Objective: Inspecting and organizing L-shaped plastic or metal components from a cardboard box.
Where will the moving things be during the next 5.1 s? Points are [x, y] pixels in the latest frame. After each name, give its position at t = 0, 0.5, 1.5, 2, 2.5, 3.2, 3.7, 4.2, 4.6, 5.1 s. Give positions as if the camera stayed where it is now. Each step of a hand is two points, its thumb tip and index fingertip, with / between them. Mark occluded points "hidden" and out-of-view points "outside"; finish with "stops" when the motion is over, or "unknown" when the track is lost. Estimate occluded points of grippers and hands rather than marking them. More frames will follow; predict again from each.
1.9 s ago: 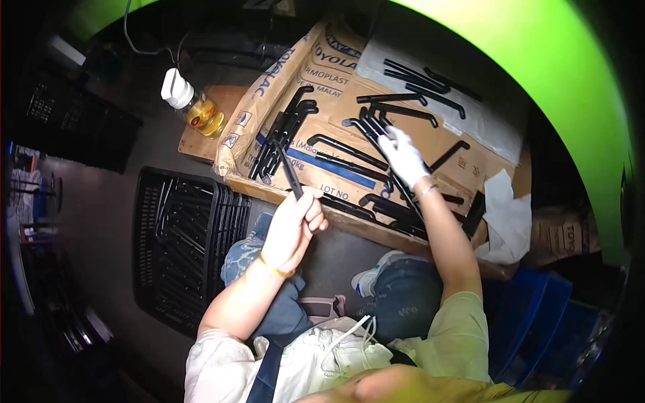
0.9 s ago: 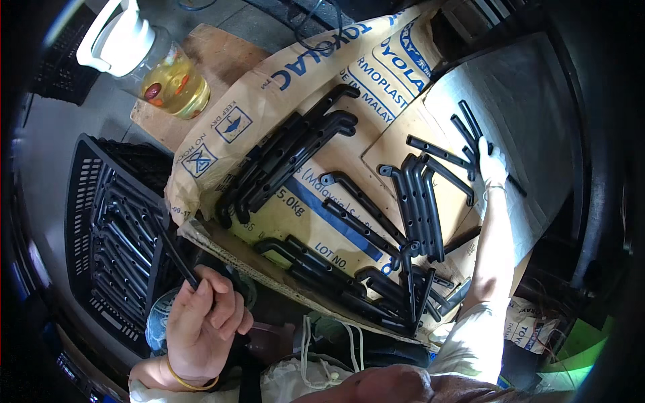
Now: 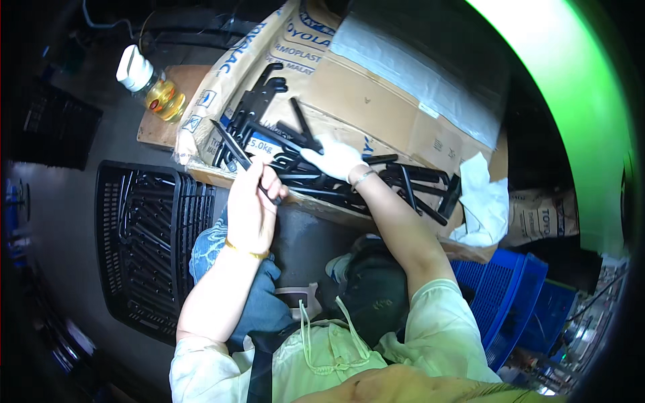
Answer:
thin black deburring tool: [241, 155] [256, 152] [270, 136] [418, 193] [416, 212] [362, 261] [345, 251] [354, 258] [323, 311] [310, 323]
black L-shaped plastic handle: hidden hidden hidden [279, 107] [313, 140] [259, 224] [261, 201] [316, 231] [334, 253] [351, 277]
bunch of black L-shaped handles: [307, 143] [323, 154] [308, 137] [325, 147] stops
left hand: [256, 157]/[268, 158] [270, 154]/[283, 154] [286, 154]/[298, 153] [287, 160]/[296, 144] [305, 151]/[314, 134] [331, 267]/[323, 228] [285, 246]/[275, 235] [305, 272]/[307, 269] [281, 285]/[307, 261] [278, 296]/[313, 277]
right hand: [305, 152]/[319, 140] [430, 191]/[436, 165] [339, 180]/[337, 163] [413, 209]/[398, 199] [399, 209]/[385, 206] [337, 264]/[319, 262] [334, 259]/[329, 255] [348, 274]/[342, 257] [334, 320]/[327, 309] [312, 330]/[317, 325]

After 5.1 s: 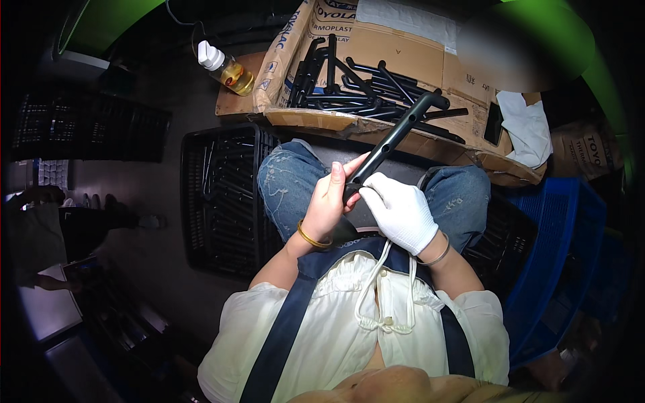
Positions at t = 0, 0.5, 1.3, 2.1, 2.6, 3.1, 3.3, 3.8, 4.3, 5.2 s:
thin black deburring tool: [364, 187] [360, 189] [361, 189] [360, 193] [359, 191] [377, 181] [394, 161] [393, 157] [367, 191] [368, 198]
black L-shaped plastic handle: [390, 141] [389, 145] [390, 149] [391, 152] [392, 148] [388, 137] [385, 135] [383, 129] [356, 125] [359, 123]
left hand: [336, 161]/[366, 156] [337, 163]/[364, 162] [338, 163]/[369, 164] [339, 164]/[369, 166] [337, 165]/[365, 164] [339, 163]/[369, 158] [351, 170]/[369, 155] [366, 191]/[360, 157] [350, 192]/[347, 151] [355, 193]/[347, 152]
right hand: [366, 193]/[370, 192] [365, 195]/[366, 195] [364, 199]/[369, 198] [362, 202]/[369, 200] [364, 199]/[367, 198] [353, 185]/[365, 174] [374, 156]/[382, 161] [370, 159]/[381, 159] [374, 193]/[375, 193] [364, 198]/[367, 196]

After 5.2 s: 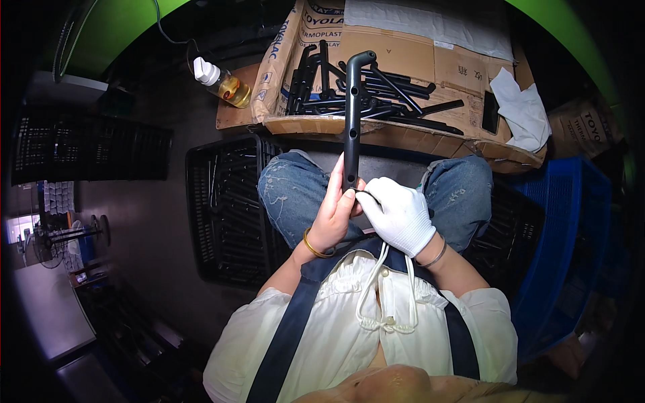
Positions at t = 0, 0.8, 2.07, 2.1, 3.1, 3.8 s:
left hand: [355, 192]/[345, 153] [354, 190]/[344, 151] [359, 188]/[357, 159] [360, 189]/[357, 159] [360, 192]/[353, 164] [359, 192]/[352, 163]

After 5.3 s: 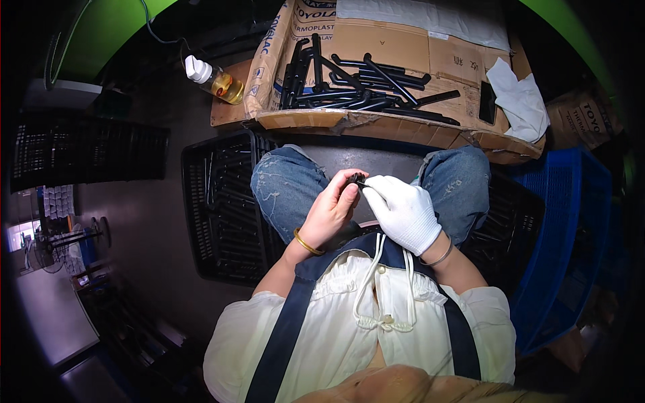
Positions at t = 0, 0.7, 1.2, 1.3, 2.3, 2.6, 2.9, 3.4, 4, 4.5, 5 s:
thin black deburring tool: [366, 186] [367, 187] [367, 188] [366, 188] [351, 193] [345, 195] [345, 195] [343, 196] [339, 197] [340, 198] [363, 177]
black L-shaped plastic handle: [357, 181] [357, 182] [358, 183] [357, 182] [343, 185] [343, 182] [337, 179] [333, 178] [334, 177] [329, 176] [331, 186]
left hand: [357, 186]/[365, 178] [358, 187]/[364, 181] [360, 189]/[363, 183] [359, 189]/[361, 182] [328, 188]/[336, 185] [329, 199]/[333, 187] [334, 199]/[331, 186] [338, 200]/[329, 190] [329, 201]/[329, 191] [338, 200]/[329, 190] [312, 185]/[330, 183]
right hand: [373, 194]/[370, 185] [373, 196]/[372, 191] [372, 195]/[373, 192] [371, 196]/[372, 191] [365, 180]/[360, 173] [350, 203]/[349, 196] [349, 205]/[350, 201] [349, 206]/[352, 204] [346, 207]/[346, 204] [347, 208]/[347, 207] [344, 178]/[342, 175]

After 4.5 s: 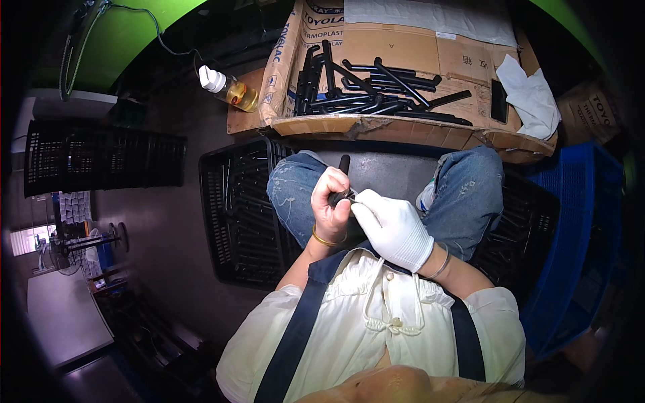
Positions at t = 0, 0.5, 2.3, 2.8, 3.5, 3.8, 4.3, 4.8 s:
thin black deburring tool: [354, 200] [375, 180] hidden hidden [410, 133] [382, 195] [377, 193] [375, 199]
black L-shaped plastic handle: hidden hidden [323, 71] [347, 91] [388, 140] [398, 144] [403, 148] [408, 153]
left hand: [351, 202]/[343, 193] [326, 188]/[344, 187] [330, 99]/[332, 96] [330, 129]/[333, 118] [367, 180]/[379, 157] [353, 167]/[380, 158] [356, 168]/[382, 161] [359, 172]/[384, 168]
right hand: [360, 211]/[361, 210] [357, 181]/[355, 178] [532, 259]/[529, 257] [471, 139]/[466, 134] [406, 144]/[402, 141] [391, 201]/[393, 200] [388, 202]/[387, 200] [387, 204]/[389, 204]

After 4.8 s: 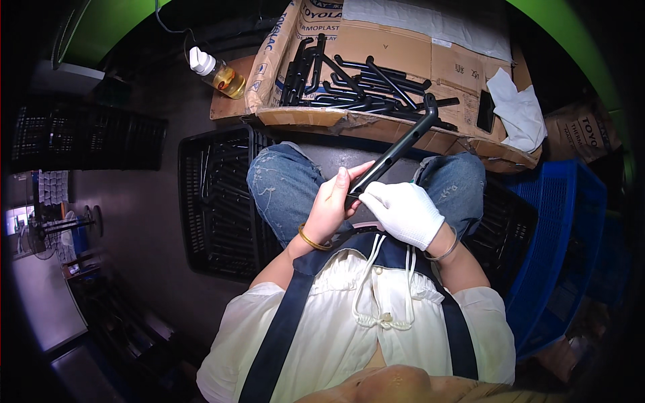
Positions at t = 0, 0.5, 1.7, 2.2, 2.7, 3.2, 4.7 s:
thin black deburring tool: [358, 195] [363, 183] [366, 193] [365, 193] [361, 193] [362, 193] [373, 179]
black L-shaped plastic handle: [394, 152] [389, 149] [371, 132] [371, 131] [364, 126] [365, 125] [370, 125]
left hand: [344, 167]/[368, 165] [338, 164]/[368, 164] [336, 165]/[355, 148] [337, 165]/[355, 148] [334, 165]/[352, 147] [333, 164]/[350, 145] [363, 178]/[366, 157]
right hand: [369, 201]/[371, 201] [365, 195]/[365, 190] [362, 193]/[365, 190] [358, 196]/[362, 190] [355, 194]/[359, 189] [357, 194]/[361, 188] [374, 185]/[380, 185]

